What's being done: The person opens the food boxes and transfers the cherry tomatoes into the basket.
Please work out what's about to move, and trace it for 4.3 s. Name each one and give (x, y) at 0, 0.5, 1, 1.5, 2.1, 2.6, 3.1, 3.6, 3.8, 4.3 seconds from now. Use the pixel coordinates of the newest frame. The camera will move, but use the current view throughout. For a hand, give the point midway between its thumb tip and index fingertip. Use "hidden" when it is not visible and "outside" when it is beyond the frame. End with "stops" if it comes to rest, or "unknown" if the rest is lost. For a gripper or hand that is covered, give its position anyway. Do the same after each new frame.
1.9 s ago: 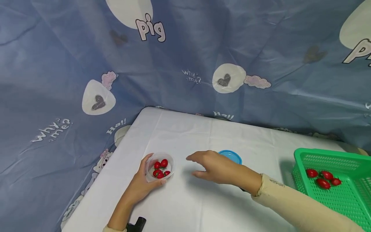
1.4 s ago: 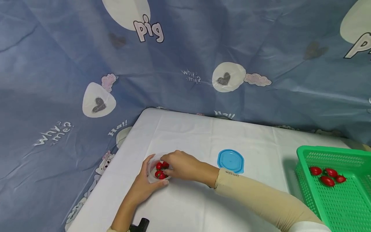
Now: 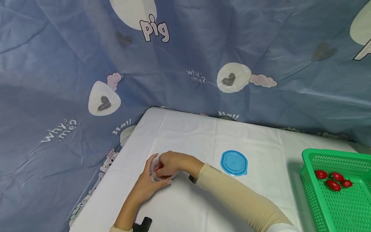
red cherry tomato: hidden (163, 167) (163, 166) (166, 161) (179, 161) (199, 157) (229, 148) (277, 146) (300, 149) (335, 168)
right hand: (157, 174) (156, 172) (157, 169) (161, 164) (174, 163) (193, 159) (222, 151) (267, 146) (288, 149) (323, 165)

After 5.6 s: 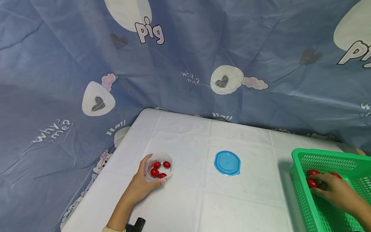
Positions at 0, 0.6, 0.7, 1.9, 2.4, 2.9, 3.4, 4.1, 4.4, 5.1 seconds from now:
red cherry tomato: (162, 175) (162, 175) (162, 175) (162, 175) (162, 175) hidden hidden (158, 174) (158, 175) (166, 161)
right hand: (304, 185) (312, 176) (312, 172) (214, 147) (169, 165) (148, 175) (146, 175) (153, 181) (153, 181) (159, 165)

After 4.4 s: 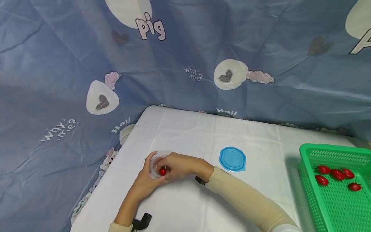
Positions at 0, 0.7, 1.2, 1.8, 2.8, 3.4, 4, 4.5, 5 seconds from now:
red cherry tomato: (163, 171) (170, 158) (181, 155) (213, 151) (324, 152) (339, 175) (331, 180) (330, 180) (332, 184)
right hand: (158, 178) (163, 162) (175, 161) (207, 155) (311, 152) (327, 173) (321, 182) (324, 179) (331, 168)

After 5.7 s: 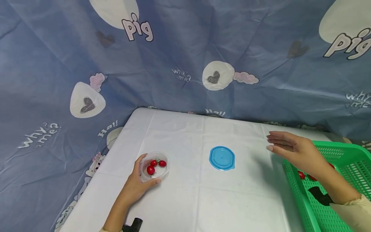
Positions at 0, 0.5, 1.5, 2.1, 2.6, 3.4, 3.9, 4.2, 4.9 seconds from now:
red cherry tomato: (151, 170) (151, 170) (151, 170) (150, 170) (149, 171) (152, 170) (164, 163) (180, 156) (240, 147)
right hand: (265, 141) (206, 149) (145, 167) (143, 177) (144, 178) (145, 174) (158, 168) (172, 160) (230, 150)

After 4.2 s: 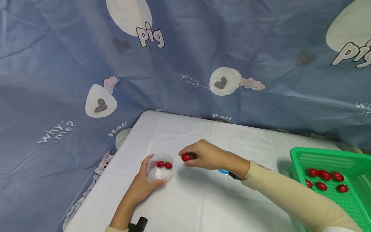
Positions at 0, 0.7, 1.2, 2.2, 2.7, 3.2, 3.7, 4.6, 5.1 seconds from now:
red cherry tomato: (185, 157) (245, 151) (296, 153) (320, 177) (319, 178) (318, 178) (322, 181) stops
right hand: (178, 161) (235, 153) (283, 154) (309, 177) (309, 178) (310, 178) (314, 162) (238, 149) (181, 157)

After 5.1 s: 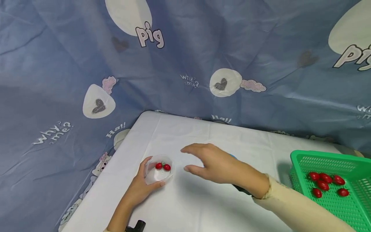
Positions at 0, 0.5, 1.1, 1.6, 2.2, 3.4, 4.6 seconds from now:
red cherry tomato: (167, 168) hidden hidden hidden hidden (164, 161) (209, 153)
right hand: (180, 160) (161, 172) (154, 177) (152, 176) (153, 181) (157, 165) (200, 157)

